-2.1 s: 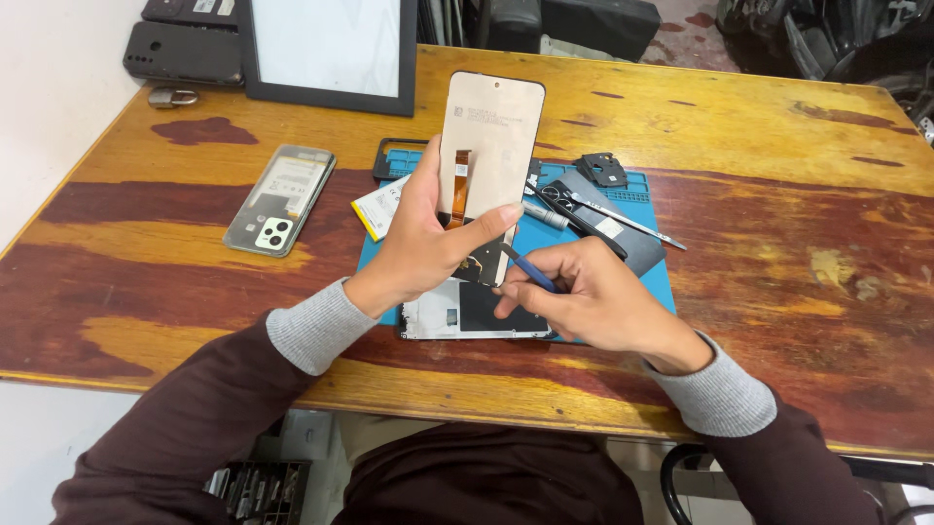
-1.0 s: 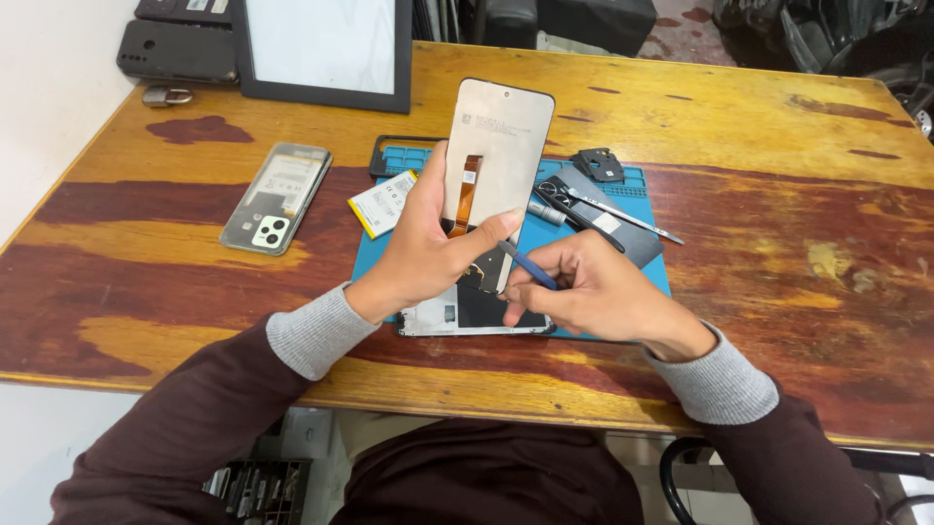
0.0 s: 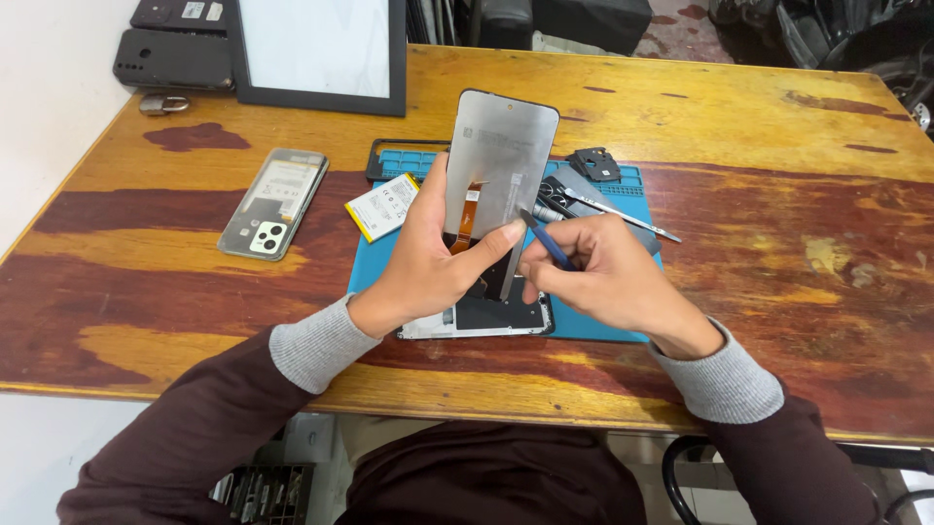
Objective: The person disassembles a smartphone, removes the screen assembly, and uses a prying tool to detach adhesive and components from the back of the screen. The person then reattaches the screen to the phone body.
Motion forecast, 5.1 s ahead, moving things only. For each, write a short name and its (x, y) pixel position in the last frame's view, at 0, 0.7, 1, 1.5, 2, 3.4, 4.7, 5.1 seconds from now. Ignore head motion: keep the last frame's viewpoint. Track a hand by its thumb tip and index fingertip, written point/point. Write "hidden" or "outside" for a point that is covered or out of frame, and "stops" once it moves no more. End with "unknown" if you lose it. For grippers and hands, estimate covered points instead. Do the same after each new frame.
phone screen assembly with orange flex cable: (493, 190) (506, 209) (509, 219) (523, 234) (519, 226) (481, 259) (482, 292) (474, 317)
blue prying tool: (555, 252) (589, 231) (602, 222) (634, 201) (638, 200) (600, 234) (593, 242) (595, 260)
left hand: (515, 232)/(497, 161) (525, 249)/(517, 182) (529, 259)/(521, 183) (538, 275)/(536, 198) (527, 280)/(535, 186) (462, 317)/(508, 249) (456, 338)/(503, 292) (447, 355)/(491, 315)
right hand: (529, 267)/(523, 279) (555, 229)/(548, 239) (567, 212)/(560, 222) (602, 184)/(591, 191) (608, 186)/(595, 195) (581, 247)/(583, 271) (566, 247)/(572, 287) (578, 283)/(562, 292)

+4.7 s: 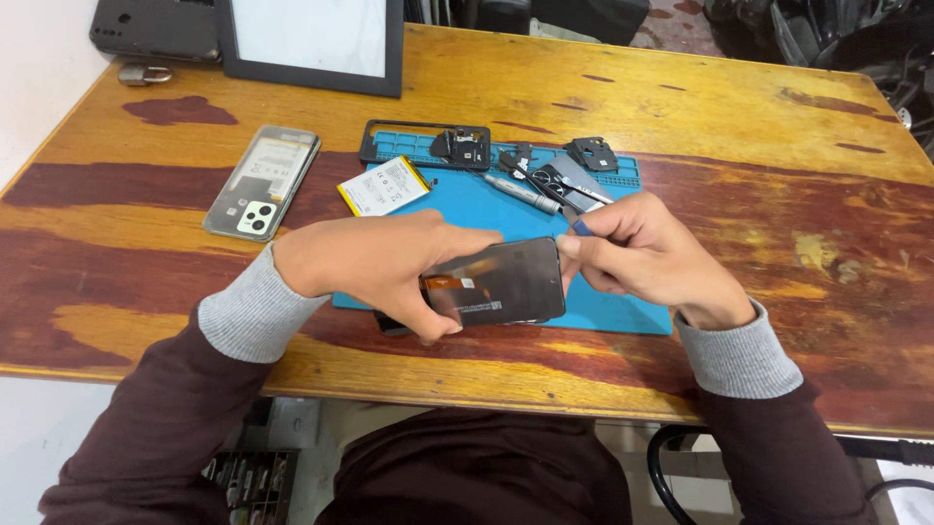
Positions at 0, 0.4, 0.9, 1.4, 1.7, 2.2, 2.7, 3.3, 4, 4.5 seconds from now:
phone screen assembly with orange flex cable: (476, 284) (467, 308) (455, 320) (485, 197) (429, 137) (398, 170) (420, 144) (452, 159) (491, 202) (530, 241)
blue prying tool: (590, 236) (591, 255) (571, 276) (635, 180) (604, 232) hidden hidden hidden hidden hidden
silver precision screwdriver: (518, 191) (518, 191) (518, 191) (518, 191) (518, 191) (469, 192) (505, 134) (539, 169) (532, 189) (553, 179)
left hand: (449, 331)/(498, 285) (439, 348)/(484, 308) (430, 366)/(470, 328) (480, 257)/(496, 197) (452, 147)/(462, 127) (391, 90)/(438, 110) (402, 88)/(410, 102) (426, 103)/(429, 115) (442, 195)/(423, 160) (461, 332)/(462, 242)
right hand: (562, 241)/(567, 281) (573, 278)/(557, 287) (551, 297)/(543, 315) (611, 176)/(605, 184) (589, 207)/(605, 200) (514, 192)/(518, 173) (537, 136)/(541, 144) (519, 184)/(524, 183) (527, 198)/(541, 186) (541, 184)/(544, 175)

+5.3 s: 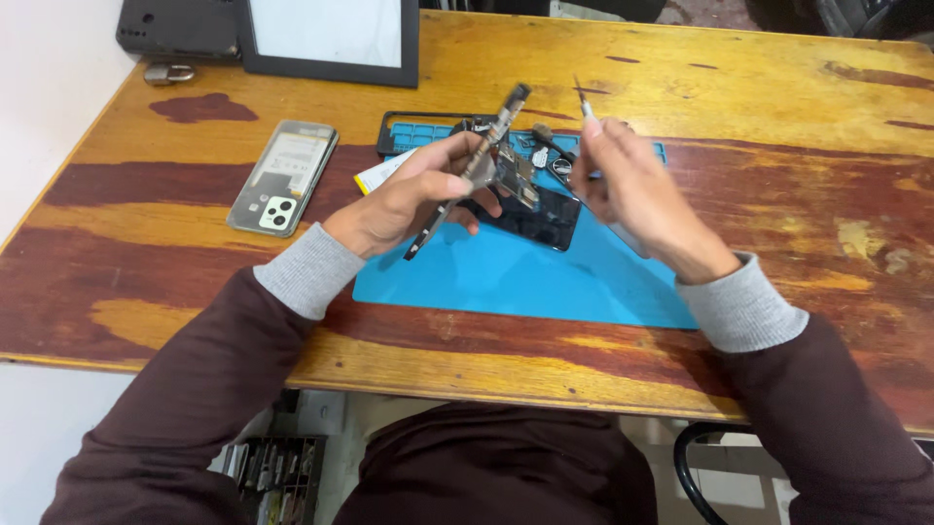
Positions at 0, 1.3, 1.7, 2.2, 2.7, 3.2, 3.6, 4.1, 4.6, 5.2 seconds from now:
phone body frame with circuit board: (470, 172) (480, 239) (478, 244) (476, 238) (477, 238) (474, 251) (499, 255) (471, 198) (470, 208) (471, 212)
silver precision screwdriver: (593, 131) (605, 152) (602, 154) (593, 160) (597, 151) (607, 148) (620, 141) (574, 178) (538, 163) (534, 166)
left hand: (466, 185)/(500, 159) (494, 160)/(536, 192) (509, 182)/(538, 201) (502, 170)/(527, 198) (510, 178)/(530, 203) (480, 150)/(555, 186) (511, 183)/(532, 173) (458, 120)/(463, 137) (405, 104)/(474, 138) (395, 112)/(472, 142)
right hand: (588, 125)/(582, 158) (542, 181)/(584, 169) (541, 183)/(581, 171) (531, 196)/(575, 176) (534, 195)/(579, 171) (537, 185)/(588, 172) (554, 168)/(600, 159) (582, 149)/(564, 179) (532, 165)/(524, 132) (530, 170)/(520, 134)

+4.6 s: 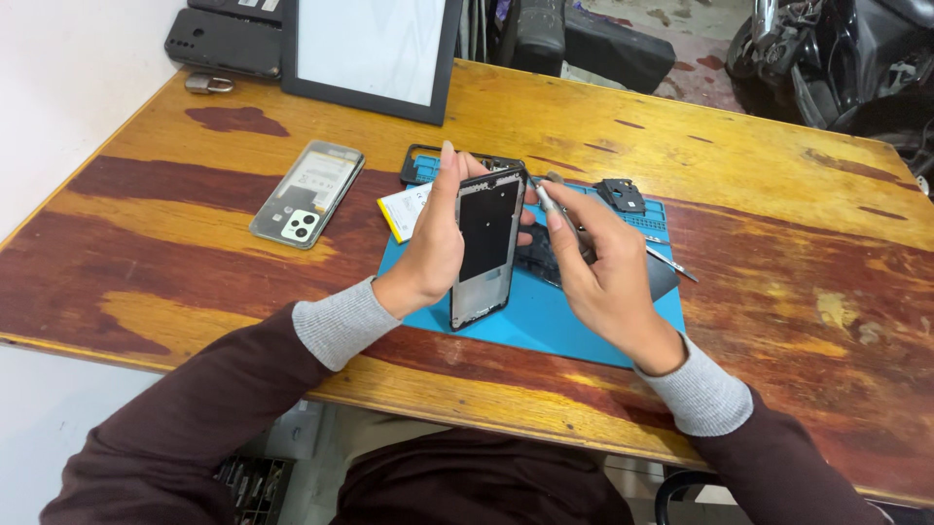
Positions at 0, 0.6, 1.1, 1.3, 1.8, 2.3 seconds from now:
left hand: (444, 150)/(500, 185) (436, 156)/(497, 189) (435, 155)/(490, 186) (434, 154)/(491, 187) (439, 157)/(491, 181) (510, 199)/(517, 188)

